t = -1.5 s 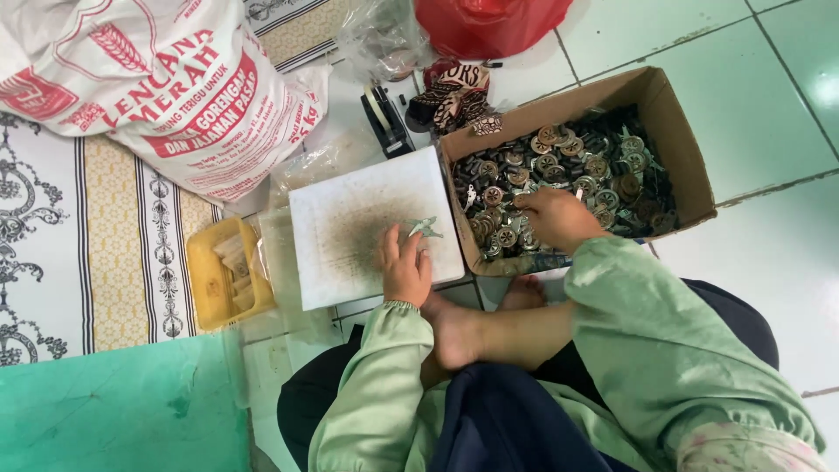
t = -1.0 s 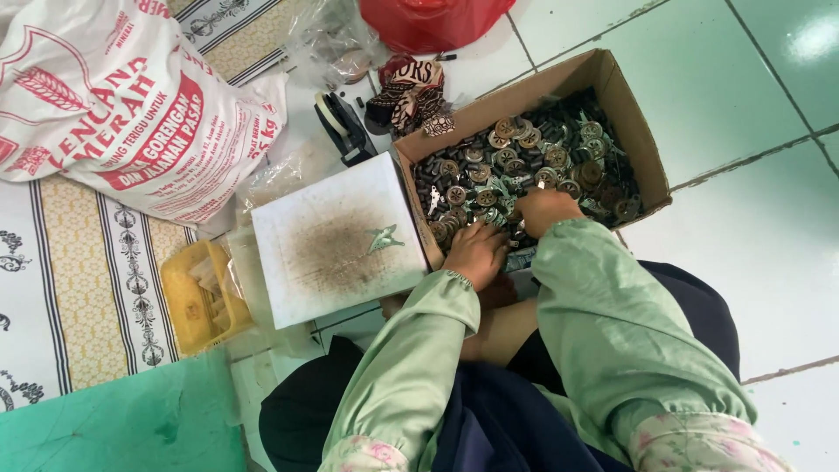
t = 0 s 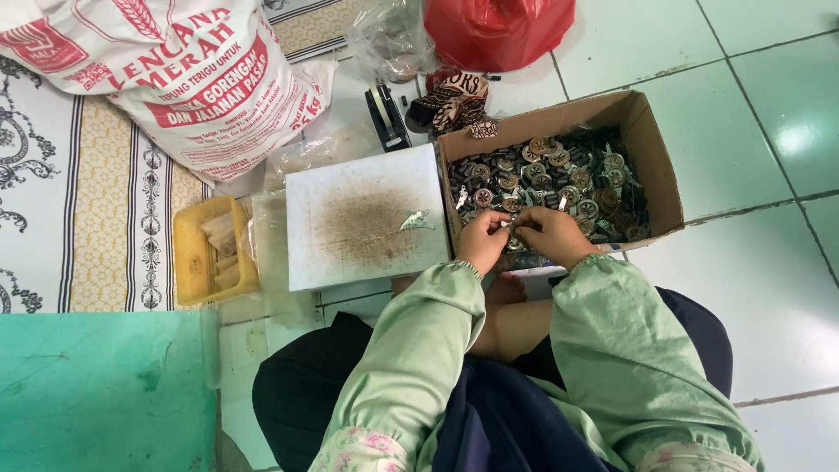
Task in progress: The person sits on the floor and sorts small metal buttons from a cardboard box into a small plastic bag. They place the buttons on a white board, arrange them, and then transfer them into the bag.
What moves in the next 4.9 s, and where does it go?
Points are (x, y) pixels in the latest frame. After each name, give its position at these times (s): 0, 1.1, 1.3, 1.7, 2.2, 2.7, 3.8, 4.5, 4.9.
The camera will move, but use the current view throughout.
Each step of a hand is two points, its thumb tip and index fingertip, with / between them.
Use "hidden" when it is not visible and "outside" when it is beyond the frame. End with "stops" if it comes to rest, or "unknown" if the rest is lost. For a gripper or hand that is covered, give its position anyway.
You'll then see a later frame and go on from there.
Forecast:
flat silver metal piece: (507, 223) (409, 229) (408, 229) (410, 225) (416, 228) (416, 228) hidden hidden hidden
flat silver metal piece: hidden hidden hidden hidden hidden hidden (460, 226) (406, 230) (414, 232)
left hand: (508, 229)/(509, 219) (398, 242)/(396, 228) (406, 252)/(406, 232) (410, 250)/(410, 227) (505, 235)/(503, 227) (506, 241)/(496, 234) (440, 230)/(444, 225) (408, 249)/(406, 238) (474, 239)/(477, 229)
right hand: (522, 232)/(516, 228) (427, 235)/(417, 227) (426, 231)/(419, 225) (432, 235)/(426, 234) (544, 209)/(537, 205) (510, 222)/(505, 222) (472, 228)/(471, 221) (423, 232)/(424, 224) (567, 195)/(564, 187)

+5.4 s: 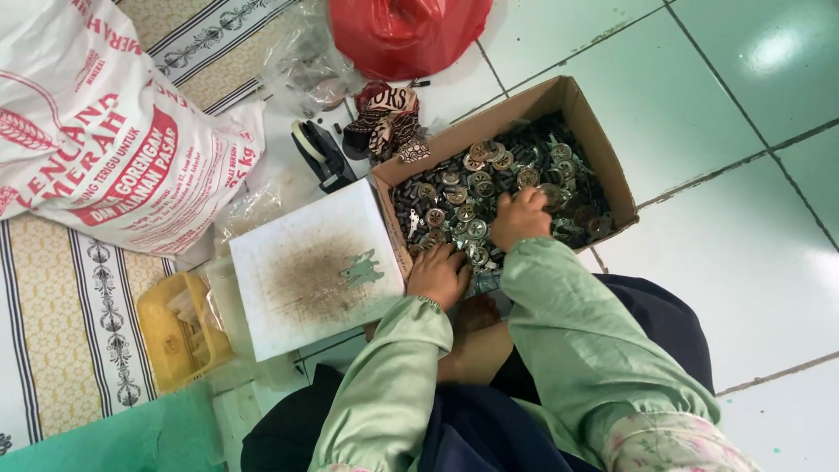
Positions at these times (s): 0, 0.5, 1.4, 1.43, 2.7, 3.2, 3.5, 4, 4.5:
flat silver metal piece: hidden hidden hidden hidden (518, 187) (448, 238) (365, 288) stops
left hand: (467, 266)/(463, 258) (463, 268)/(459, 261) (465, 270)/(459, 259) (464, 269)/(459, 259) (466, 269)/(459, 259) (438, 285)/(439, 273) (351, 314)/(344, 298) (367, 307)/(358, 292) (419, 311)/(412, 290)
right hand: (501, 216)/(510, 206) (501, 186)/(515, 163) (467, 197)/(480, 181) (463, 200)/(473, 184) (527, 191)/(523, 184) (452, 244)/(452, 235) (381, 297)/(366, 282) (373, 279)/(365, 273) (450, 259)/(445, 249)

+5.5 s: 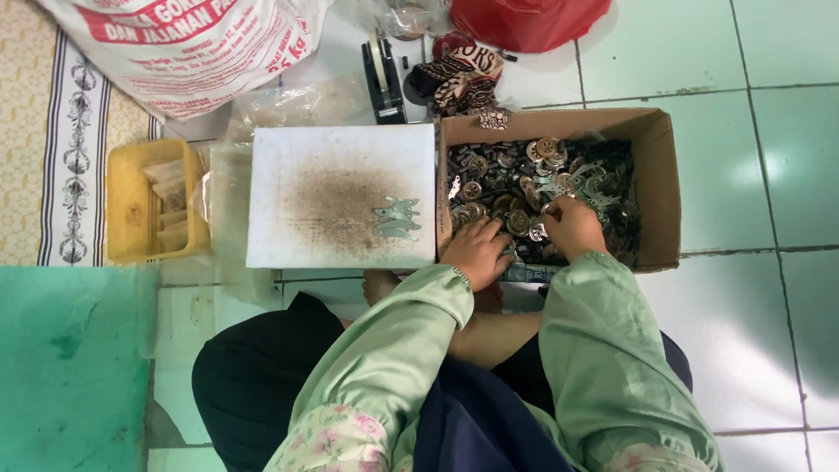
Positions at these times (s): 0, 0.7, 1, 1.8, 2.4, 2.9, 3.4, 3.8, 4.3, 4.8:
flat silver metal piece: (547, 208) (394, 242) (397, 244) (394, 241) stops
flat silver metal piece: hidden hidden hidden hidden hidden hidden hidden (553, 201) (508, 200) (396, 192)
left hand: (512, 256)/(508, 239) (378, 265)/(376, 242) (394, 264)/(388, 241) (439, 259)/(435, 235) (534, 225)/(535, 208) (505, 238)/(512, 224) (497, 257)/(494, 247) (492, 255)/(493, 241) (474, 233)/(483, 218) (378, 217)/(375, 190)
right hand: (547, 220)/(549, 214) (413, 238)/(417, 233) (409, 235)/(414, 230) (467, 239)/(465, 228) (556, 195)/(562, 180) (551, 206)/(551, 202) (559, 205)/(561, 195) (549, 208)/(556, 202) (509, 202)/(506, 189) (415, 197)/(408, 191)

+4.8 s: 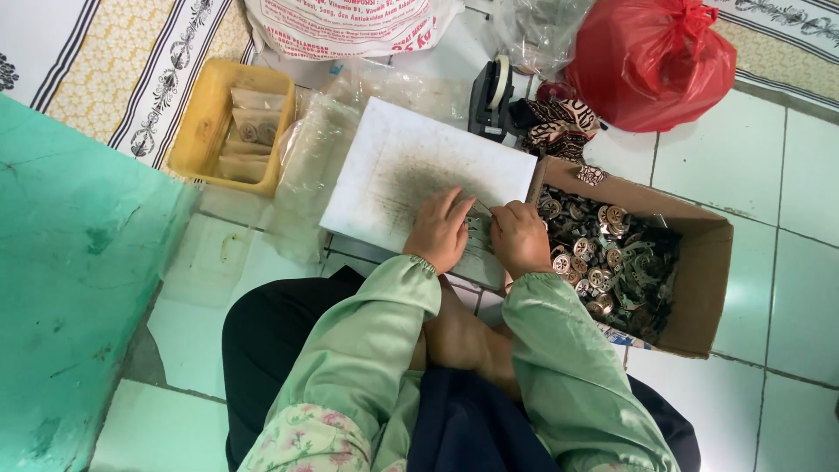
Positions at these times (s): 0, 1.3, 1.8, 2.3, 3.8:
left hand: (466, 223)/(474, 198) (586, 280)/(588, 270) (566, 291)/(577, 271) (575, 288)/(587, 269) (497, 234)/(504, 209)
right hand: (498, 217)/(493, 209) (596, 257)/(596, 249) (628, 253)/(631, 242) (617, 255)/(621, 247) (578, 272)/(579, 259)

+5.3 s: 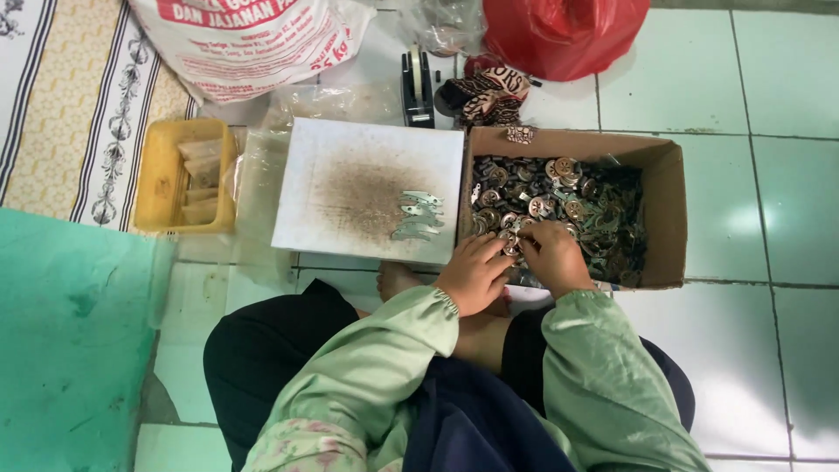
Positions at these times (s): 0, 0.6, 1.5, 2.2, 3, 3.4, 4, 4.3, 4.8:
flat silver metal piece: (520, 236) (421, 213) hidden hidden hidden hidden hidden hidden hidden
left hand: (508, 278)/(511, 262) (387, 232)/(390, 214) (390, 231)/(391, 214) (395, 234)/(395, 226) (392, 234)/(400, 214) stops
right hand: (527, 239)/(520, 230) (434, 214)/(429, 208) (434, 239)/(436, 227) (429, 239)/(433, 222) (427, 240)/(429, 221) (427, 239)/(428, 220) (427, 239)/(438, 211) stops

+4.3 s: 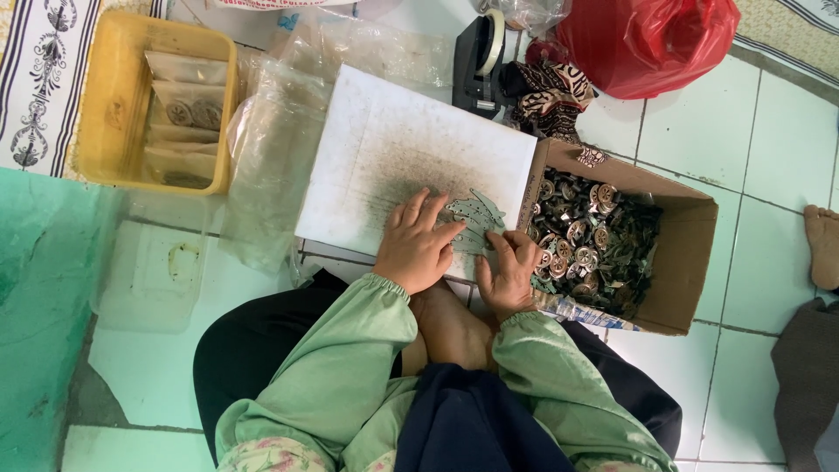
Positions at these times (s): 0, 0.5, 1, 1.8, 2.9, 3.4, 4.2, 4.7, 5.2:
small clear plastic bag: hidden hidden hidden hidden (289, 146) (264, 156) (359, 313) (521, 464) (553, 433)
left hand: (447, 249)/(460, 227) (446, 248)/(459, 228) (445, 248)/(456, 226) (375, 317)/(366, 319) (263, 184)/(268, 173) (239, 184)/(276, 173) (312, 255)/(315, 245) (508, 452)/(525, 439) (533, 391)/(527, 392)
right hand: (478, 258)/(489, 231) (478, 256)/(491, 231) (479, 253)/(495, 229) (430, 253)/(427, 253) (298, 119)/(306, 117) (293, 160)/(275, 115) (402, 381)/(395, 387) (569, 444)/(584, 415) (633, 409)/(637, 414)

